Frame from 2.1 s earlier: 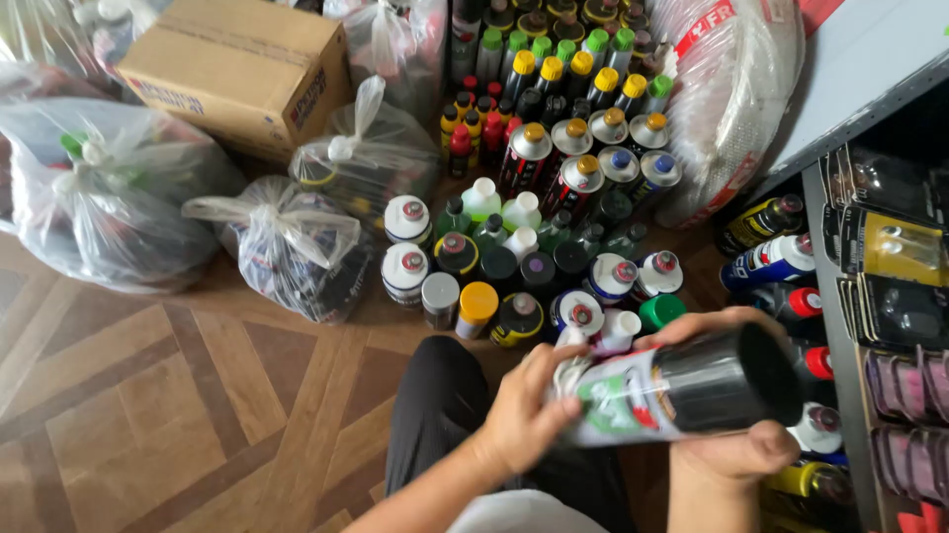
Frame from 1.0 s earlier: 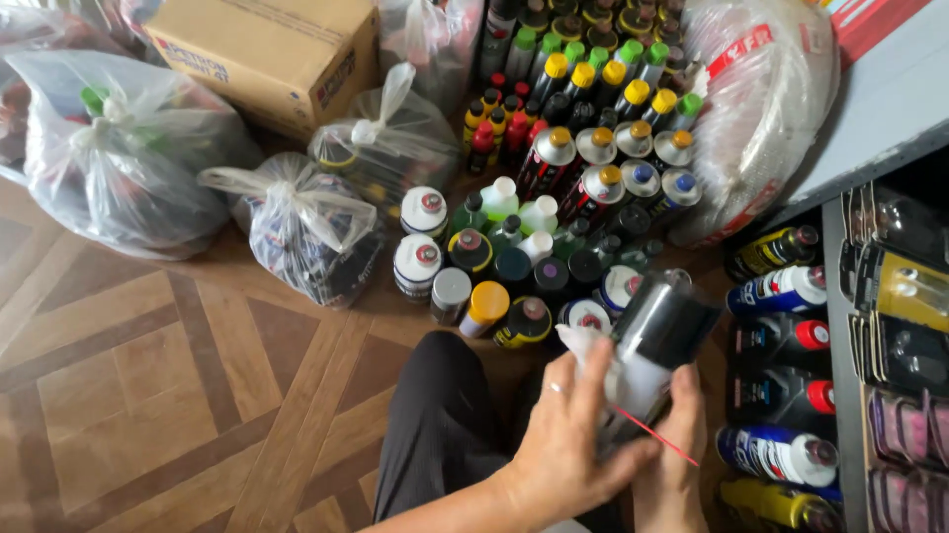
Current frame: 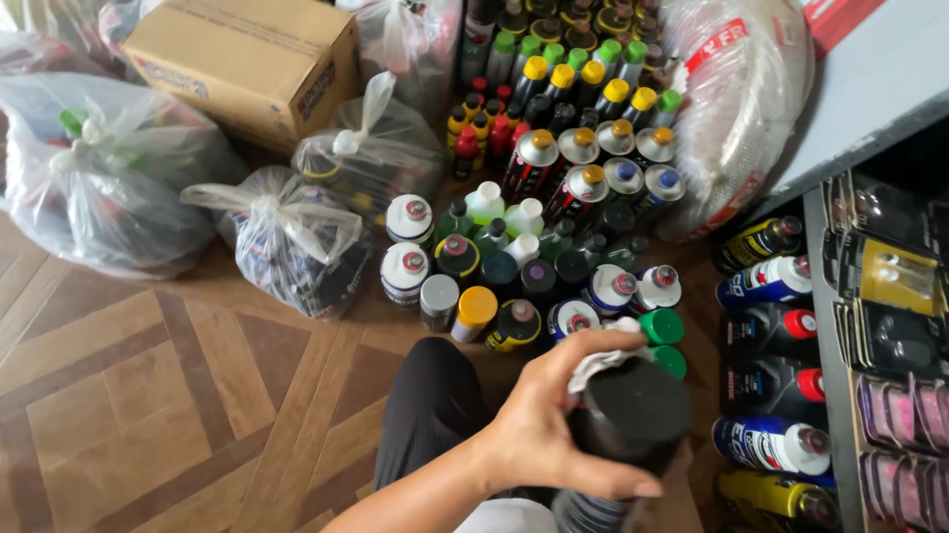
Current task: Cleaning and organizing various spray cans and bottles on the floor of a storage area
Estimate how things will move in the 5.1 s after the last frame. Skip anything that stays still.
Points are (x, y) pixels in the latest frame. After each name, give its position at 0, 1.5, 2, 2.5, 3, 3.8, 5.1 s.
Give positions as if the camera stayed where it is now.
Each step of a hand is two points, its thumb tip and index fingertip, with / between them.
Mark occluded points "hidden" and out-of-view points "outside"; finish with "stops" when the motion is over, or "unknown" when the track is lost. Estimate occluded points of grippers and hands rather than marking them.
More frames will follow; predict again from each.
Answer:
black-capped spray can with green and white label: (623, 429) (558, 411) (698, 305) (656, 209) (634, 236) (637, 225) (637, 225)
white cleaning cloth: (601, 364) hidden (496, 372) (520, 366) (540, 286) (519, 355) (509, 355)
thin red spray straw: hidden (479, 356) (466, 330) (479, 336) (529, 244) (600, 260) hidden
red and black can with gold cap: (578, 194) (578, 194) (578, 194) (578, 194) (578, 194) (578, 194) (558, 198)
left hand: (644, 485)/(637, 345) (506, 359)/(528, 384) (482, 339)/(487, 371) (508, 354)/(508, 367) (553, 266)/(532, 288) (530, 337)/(513, 346) (519, 343)/(507, 362)
right hand: (614, 469)/(605, 425) (557, 437)/(578, 364) (707, 311)/(741, 278) (650, 213)/(688, 193) (624, 236)/(651, 226) (600, 254)/(603, 247) (551, 214)/(582, 181)

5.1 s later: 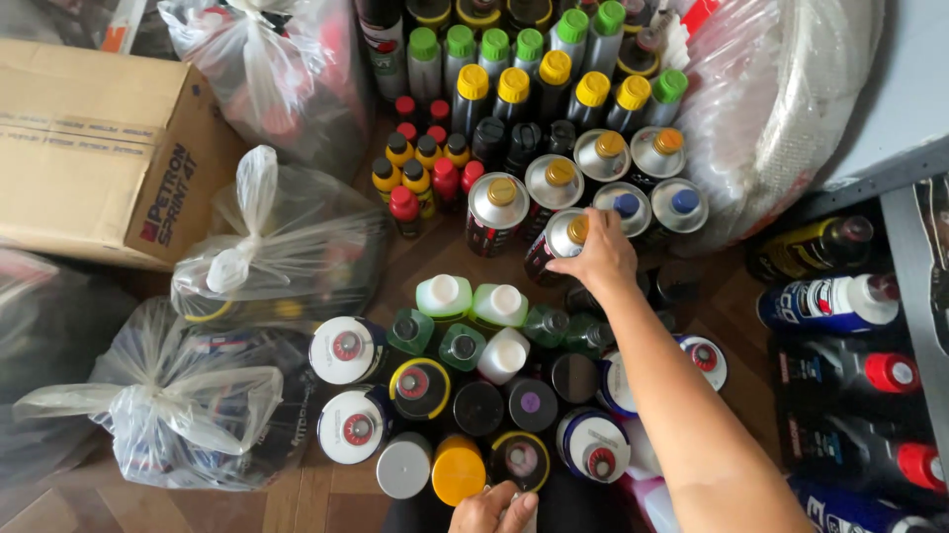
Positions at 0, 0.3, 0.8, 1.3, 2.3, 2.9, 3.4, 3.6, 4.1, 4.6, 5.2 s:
white cleaning cloth: (525, 512) (520, 502) (510, 479) outside outside outside outside outside outside outside (461, 506)
red and black can with gold cap: (559, 244) (575, 251) (711, 457) outside outside outside outside outside (484, 524) (487, 485) (475, 488)
left hand: (535, 498)/(524, 515) (531, 502)/(520, 526) (481, 464)/(514, 439) outside outside outside outside outside outside (524, 431)/(503, 403) outside
right hand: (553, 266)/(589, 209) (572, 273)/(600, 232) outside/(837, 417) outside outside outside/(528, 466) outside/(495, 455) outside/(507, 463) outside/(503, 455) outside/(515, 448) (455, 519)/(502, 418)

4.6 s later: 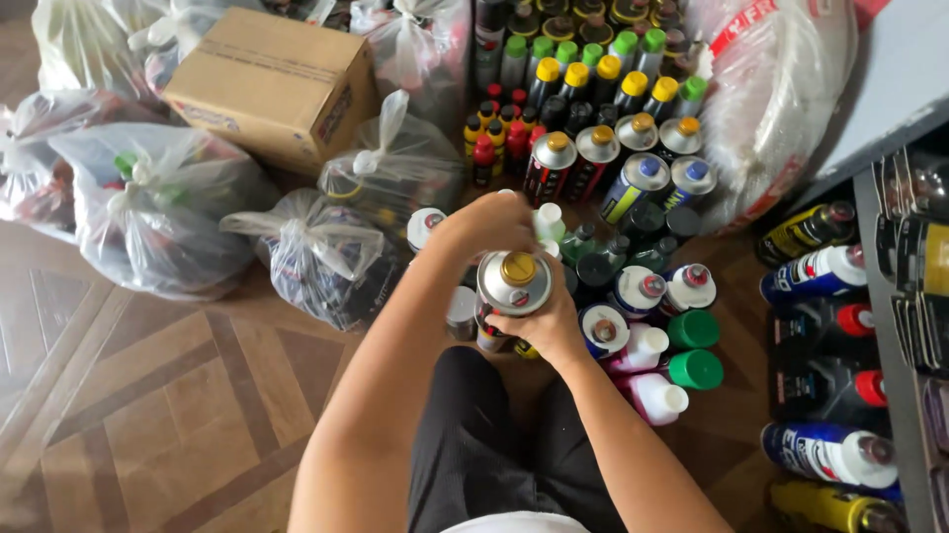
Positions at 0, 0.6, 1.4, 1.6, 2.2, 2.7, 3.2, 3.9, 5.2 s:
white cleaning cloth: (486, 288) (495, 266) hidden hidden hidden (448, 295) (444, 299) (438, 305) hidden
red and black can with gold cap: (510, 289) (500, 284) (492, 298) (498, 303) (455, 303) (455, 303) (459, 302) (454, 294) (461, 278)
left hand: (538, 250)/(526, 241) (505, 311)/(504, 312) (483, 259)/(477, 259) (519, 233)/(520, 227) (496, 326)/(504, 307) (456, 305)/(456, 296) (486, 267)/(500, 265) (465, 327)/(435, 279) (497, 346)/(439, 323)
right hand: (479, 324)/(531, 254) (486, 309)/(525, 250) (476, 325)/(525, 255) (477, 328)/(529, 255) (504, 299)/(512, 263) (468, 334)/(508, 268) (467, 343)/(507, 270) (464, 343)/(502, 256) (440, 319)/(480, 257)

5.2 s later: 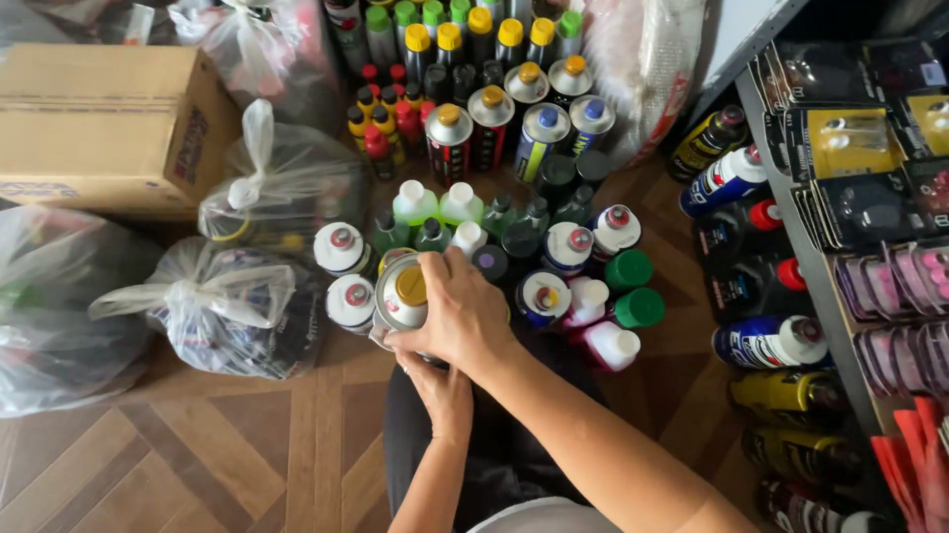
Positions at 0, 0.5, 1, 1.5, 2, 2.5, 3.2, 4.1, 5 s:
white cleaning cloth: hidden hidden (449, 343) (447, 326) (446, 347) (445, 368) (368, 261) (467, 235) (431, 286)
red and black can with gold cap: (408, 299) (425, 297) (487, 97) (501, 172) (522, 172) stops
red and black can with gold cap: (448, 141) (448, 141) (448, 141) (448, 141) (456, 154) (440, 143) (440, 222) (457, 301) (464, 288)
left hand: (465, 345)/(399, 336) (424, 351)/(415, 331) (462, 356)/(449, 327) (459, 338)/(446, 318) unknown
right hand: (398, 340)/(426, 264) (416, 317)/(433, 247) (493, 163)/(512, 96) (506, 210)/(519, 161) (477, 201)/(465, 146) (457, 186)/(458, 143) (447, 258)/(461, 187) (441, 323)/(472, 235) (447, 317)/(474, 229)

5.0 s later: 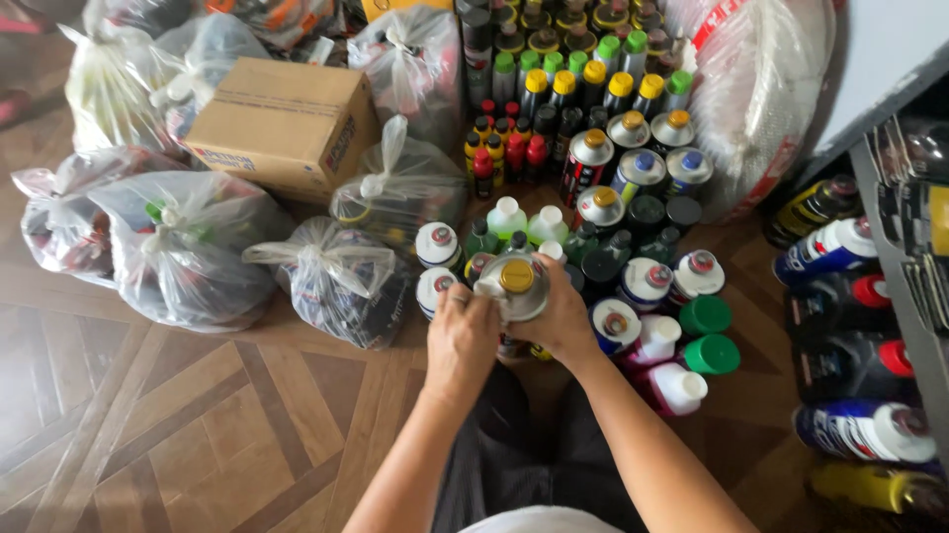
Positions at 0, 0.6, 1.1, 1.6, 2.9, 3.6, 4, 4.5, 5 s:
white cleaning cloth: (486, 292) (511, 294) (533, 296) (467, 309) (450, 249) (549, 264) (563, 310) (538, 348) (536, 366)
red and black can with gold cap: (515, 293) (516, 290) (517, 292) (511, 301) (530, 278) (523, 305) (527, 309) (537, 305) (535, 312)
left hand: (496, 305)/(489, 311) (555, 260)/(555, 254) (536, 325)/(534, 321) (473, 318)/(469, 301) (551, 281)/(541, 256) (541, 297)/(537, 252) (546, 289)/(539, 271) (547, 284)/(535, 277) (543, 286)/(532, 280)
right hand: (496, 324)/(533, 250) (504, 328)/(534, 269) (513, 311)/(538, 259) (486, 339)/(527, 266) (514, 338)/(542, 258) (548, 265)/(542, 275) (572, 307)/(569, 298) (550, 334)/(555, 321) (542, 353)/(533, 349)

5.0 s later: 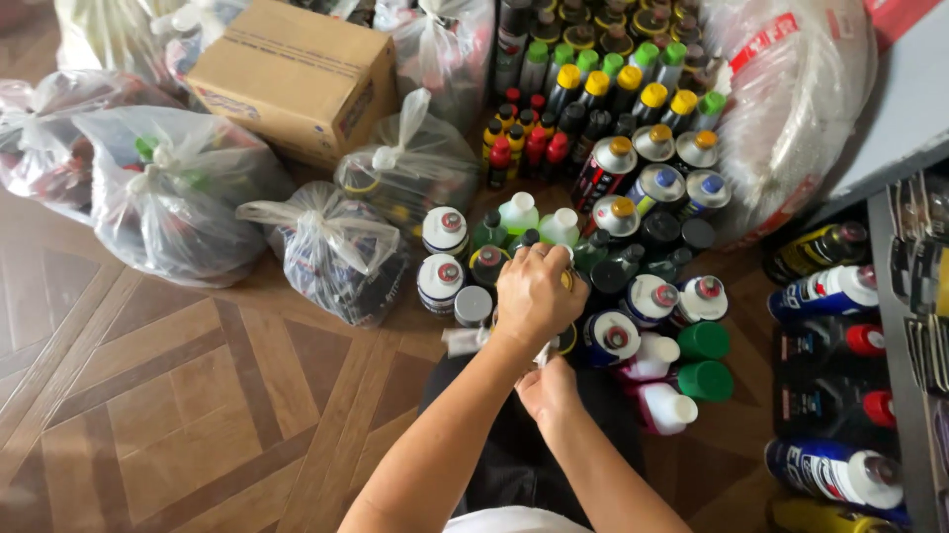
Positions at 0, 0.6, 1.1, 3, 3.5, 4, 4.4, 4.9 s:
white cleaning cloth: (541, 352) (565, 334) (538, 334) hidden hidden (555, 407) (575, 390) (505, 260)
red and black can with gold cap: (552, 299) (554, 292) (547, 284) (565, 196) stops
red and black can with gold cap: (605, 169) (605, 169) (605, 169) (605, 169) (611, 151) (639, 110) (534, 255) (502, 280)
left hand: (572, 273)/(562, 265) (577, 279)/(565, 260) (583, 301)/(555, 238) (598, 193)/(566, 168) (618, 182)/(598, 145) (637, 161)/(628, 74) (542, 288)/(532, 214) (551, 305)/(517, 246)
right hand: (550, 340)/(541, 335) (578, 319)/(565, 317) (567, 320)/(548, 318) unknown

